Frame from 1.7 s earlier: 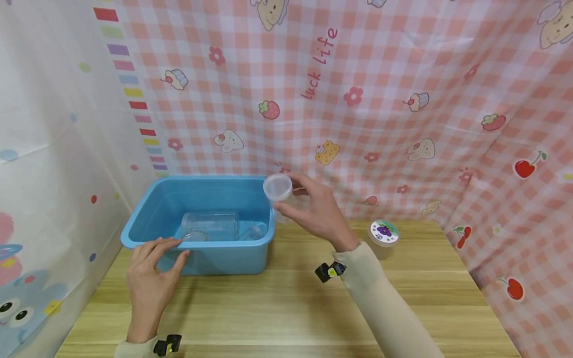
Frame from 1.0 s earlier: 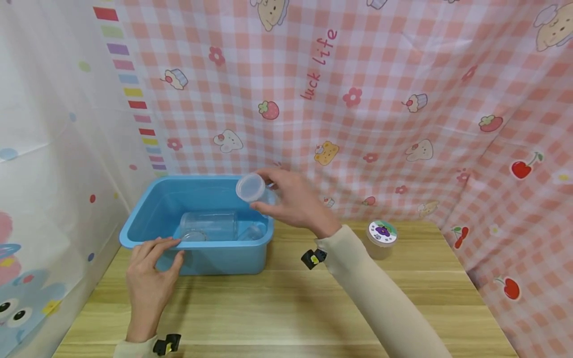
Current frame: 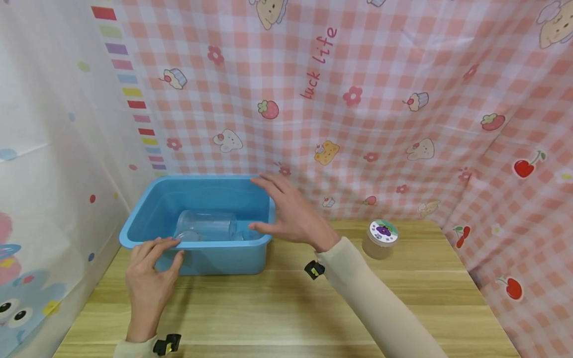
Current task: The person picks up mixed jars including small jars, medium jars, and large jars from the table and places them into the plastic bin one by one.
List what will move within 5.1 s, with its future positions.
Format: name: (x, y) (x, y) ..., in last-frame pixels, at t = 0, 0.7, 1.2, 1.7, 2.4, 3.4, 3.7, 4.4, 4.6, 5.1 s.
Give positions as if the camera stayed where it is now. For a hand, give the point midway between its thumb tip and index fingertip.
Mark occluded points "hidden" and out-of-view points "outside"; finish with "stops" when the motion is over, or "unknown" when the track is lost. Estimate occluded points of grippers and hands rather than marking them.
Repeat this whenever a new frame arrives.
right hand: (251, 202) (268, 212) (283, 213) (305, 212) (341, 207) (386, 217) (391, 221) (383, 232) stops

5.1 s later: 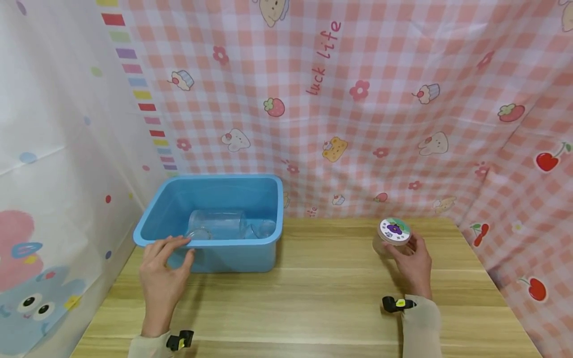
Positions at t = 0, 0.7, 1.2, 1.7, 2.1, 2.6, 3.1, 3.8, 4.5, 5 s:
clear jar with grape-label lid: (391, 238) (387, 240) (377, 231) (364, 224) (339, 222) (315, 217) (311, 206) (299, 192) (284, 186) (267, 182)
right hand: (391, 234) (387, 233) (376, 225) (360, 221) (339, 221) (317, 216) (313, 203) (302, 189) (286, 184) (268, 181)

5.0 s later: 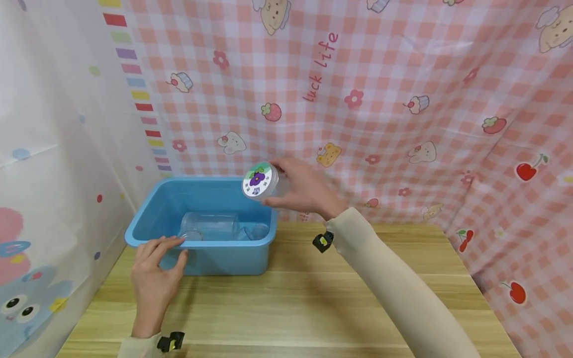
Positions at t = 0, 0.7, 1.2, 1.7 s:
clear jar with grape-label lid: (267, 183) (247, 189) (222, 221) (222, 221)
right hand: (264, 183) (247, 190) (253, 185) (266, 186)

